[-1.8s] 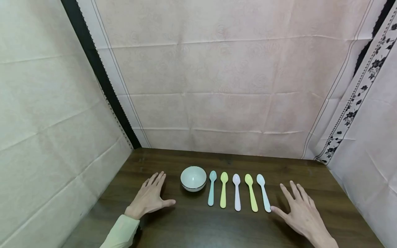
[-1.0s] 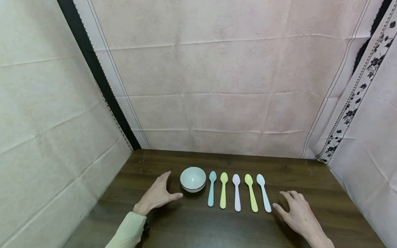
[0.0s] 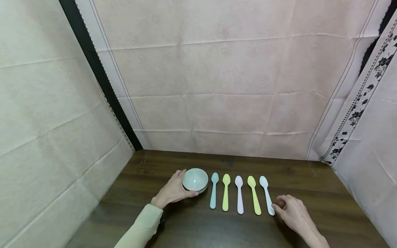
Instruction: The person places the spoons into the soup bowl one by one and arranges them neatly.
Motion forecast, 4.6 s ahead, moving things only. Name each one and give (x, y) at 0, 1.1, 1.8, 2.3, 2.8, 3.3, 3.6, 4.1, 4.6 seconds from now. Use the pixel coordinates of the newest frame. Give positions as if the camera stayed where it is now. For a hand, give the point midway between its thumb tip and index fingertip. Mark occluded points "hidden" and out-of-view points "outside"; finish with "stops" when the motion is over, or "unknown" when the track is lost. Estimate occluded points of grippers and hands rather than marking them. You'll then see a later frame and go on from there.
pale blue-white plastic spoon: (267, 194) (267, 194) (266, 193) (267, 193) (270, 191) (267, 190) (264, 190) (258, 187) (250, 184)
right hand: (273, 203) (266, 206) (267, 205) (269, 205) (271, 202) (269, 201) (267, 200) (262, 194) (256, 190)

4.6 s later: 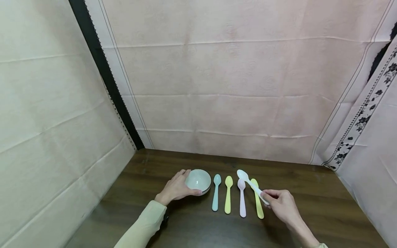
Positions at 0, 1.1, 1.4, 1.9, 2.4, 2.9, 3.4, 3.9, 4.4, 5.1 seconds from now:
pale blue-white plastic spoon: (253, 187) (236, 184) (231, 183) (223, 183) (218, 184) (214, 185) (211, 187) (208, 187) (205, 188) (203, 188)
right hand: (259, 193) (243, 188) (239, 187) (231, 188) (226, 188) (221, 188) (219, 189) (215, 188) (212, 188) (208, 191)

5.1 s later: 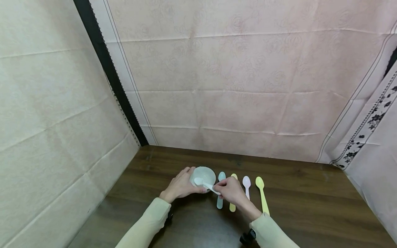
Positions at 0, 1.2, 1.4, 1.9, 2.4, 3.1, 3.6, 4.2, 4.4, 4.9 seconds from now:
right hand: (212, 189) (216, 189) (218, 189) (227, 189) (234, 190) (242, 194) (249, 196) (254, 198) (255, 199) (257, 201)

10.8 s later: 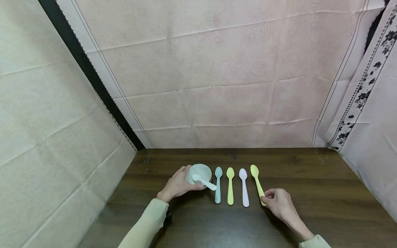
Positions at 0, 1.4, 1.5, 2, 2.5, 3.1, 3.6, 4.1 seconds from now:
yellow plastic spoon: (259, 185) (255, 184) (253, 183) (250, 182) (246, 180) (240, 179) (235, 177) (232, 177)
right hand: (260, 198) (257, 197) (257, 196) (254, 193) (251, 191) (245, 188) (241, 186) (238, 184)

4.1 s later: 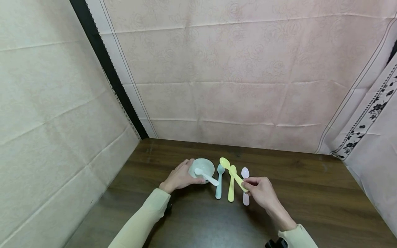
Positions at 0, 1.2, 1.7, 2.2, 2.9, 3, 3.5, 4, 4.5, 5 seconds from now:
yellow plastic spoon: (234, 175) (226, 172) (222, 172) (217, 172) (214, 173) (213, 173) (212, 175) stops
right hand: (240, 183) (233, 180) (228, 179) (224, 179) (221, 178) (220, 178) (219, 179) stops

